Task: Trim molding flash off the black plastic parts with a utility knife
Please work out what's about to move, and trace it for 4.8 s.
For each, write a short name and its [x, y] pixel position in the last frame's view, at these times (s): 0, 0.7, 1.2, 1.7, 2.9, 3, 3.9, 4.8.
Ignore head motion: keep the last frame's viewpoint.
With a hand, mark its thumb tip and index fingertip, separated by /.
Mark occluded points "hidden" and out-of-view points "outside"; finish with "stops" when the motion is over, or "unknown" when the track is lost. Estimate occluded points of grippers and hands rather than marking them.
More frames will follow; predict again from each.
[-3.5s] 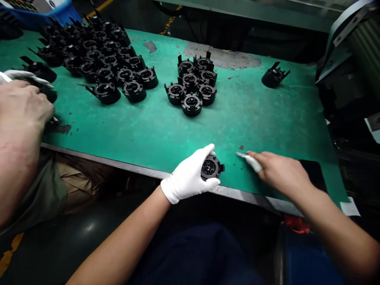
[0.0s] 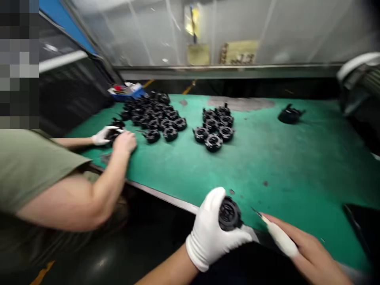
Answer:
black round plastic part: [229, 215] [234, 213] [234, 212] [235, 213] [231, 207] stops
slim utility knife: [268, 222] [257, 224] [257, 223] [259, 226] [257, 217] [251, 215] [251, 206] [250, 224]
left hand: [257, 245]/[231, 192] [256, 236]/[235, 194] [257, 235]/[236, 193] [258, 238]/[235, 195] [247, 237]/[236, 180] [251, 236]/[230, 180] [253, 227]/[232, 184] [253, 229]/[233, 184]
right hand: [282, 239]/[267, 221] [274, 235]/[255, 217] [274, 238]/[257, 217] [274, 243]/[259, 221] [269, 228]/[254, 214] [264, 226]/[250, 212] [267, 220]/[253, 203] [259, 234]/[250, 233]

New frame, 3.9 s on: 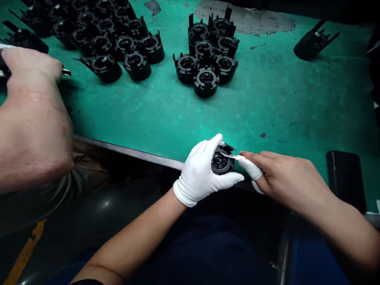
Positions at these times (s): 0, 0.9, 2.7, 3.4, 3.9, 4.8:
slim utility knife: [239, 158] [236, 175] hidden [238, 178] [251, 151] [244, 174]
left hand: [243, 180]/[223, 137] [243, 181]/[224, 137] [245, 186]/[228, 139] [244, 183]/[226, 140] [242, 199]/[213, 150] [247, 185]/[228, 144]
right hand: [254, 170]/[241, 156] [245, 184]/[235, 183] unknown

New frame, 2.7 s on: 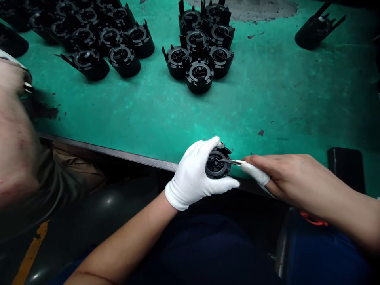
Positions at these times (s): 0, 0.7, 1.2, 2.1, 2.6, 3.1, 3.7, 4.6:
slim utility knife: hidden [235, 179] [248, 152] [242, 175] [240, 142] [240, 172] [249, 177] [242, 162]
left hand: [241, 190]/[223, 140] [241, 186]/[221, 140] [238, 203]/[207, 153] [243, 189]/[224, 145] [231, 211]/[206, 173] [230, 186]/[223, 138] [240, 188]/[217, 149] [240, 181]/[220, 155]

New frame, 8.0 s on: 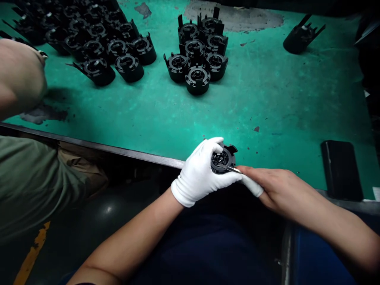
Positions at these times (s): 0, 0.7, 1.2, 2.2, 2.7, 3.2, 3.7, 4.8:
black round plastic part: [221, 160] [209, 146] [218, 153] [221, 157] [220, 157] [221, 155] [222, 156] [217, 156]
slim utility knife: [239, 172] [252, 161] [241, 156] [246, 160] [242, 169] [239, 168] [238, 165] [221, 205]
left hand: [241, 178]/[225, 154] [221, 164]/[208, 124] [227, 167]/[221, 132] [229, 167]/[222, 135] [227, 170]/[227, 137] [227, 170]/[232, 138] [226, 169]/[234, 139] [234, 174]/[215, 138]
right hand: [257, 184]/[234, 171] [269, 172]/[249, 161] [254, 163]/[241, 154] [250, 168]/[244, 163] [255, 178]/[239, 173] [252, 177]/[238, 173] [252, 173]/[239, 171] [219, 193]/[211, 209]

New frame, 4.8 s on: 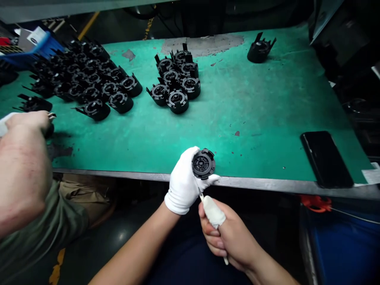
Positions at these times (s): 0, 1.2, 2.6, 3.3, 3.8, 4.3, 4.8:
black round plastic part: [203, 165] [205, 168] [206, 161] [198, 178] [196, 191] [195, 194] [199, 203]
slim utility knife: [208, 211] [226, 180] [227, 171] [229, 192] [219, 188] [216, 186] [225, 178]
left hand: [221, 180]/[198, 149] [215, 180]/[200, 144] [216, 177]/[202, 146] [209, 184]/[203, 172] [213, 185]/[205, 170] [211, 185]/[205, 169] [198, 242]/[188, 166]
right hand: [204, 200]/[201, 216] [233, 187]/[223, 175] [234, 177]/[226, 168] [225, 198]/[216, 186] [223, 188]/[216, 199] [220, 188]/[217, 201] [214, 191]/[202, 187]

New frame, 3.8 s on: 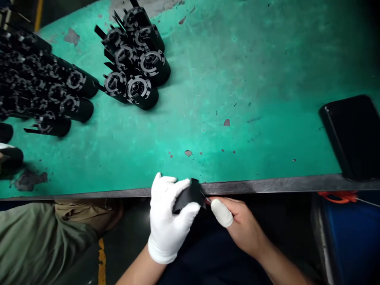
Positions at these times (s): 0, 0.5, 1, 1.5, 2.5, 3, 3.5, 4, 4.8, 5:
black round plastic part: [190, 196] [190, 197] [194, 222] [181, 204] [180, 204] [181, 207] [182, 206] [133, 157] [104, 117] [104, 117]
slim utility knife: [210, 201] [207, 196] [211, 199] [200, 206] [199, 202] [200, 203] [198, 201] [198, 202] [199, 91] [200, 49]
black round plastic part: outside outside outside outside outside outside outside outside [215, 52] [208, 68]
left hand: [199, 206]/[189, 184] [197, 204]/[189, 183] outside/[144, 210] [191, 206]/[181, 193] [189, 203]/[183, 197] [193, 206]/[191, 211] [192, 206]/[192, 211] [138, 156]/[113, 140] unknown
right hand: [213, 203]/[208, 213] [212, 201]/[210, 214] [196, 223]/[184, 213] [204, 213]/[195, 221] [202, 204]/[194, 215] [202, 205]/[195, 214] [201, 202]/[200, 219] [194, 210]/[192, 206] unknown

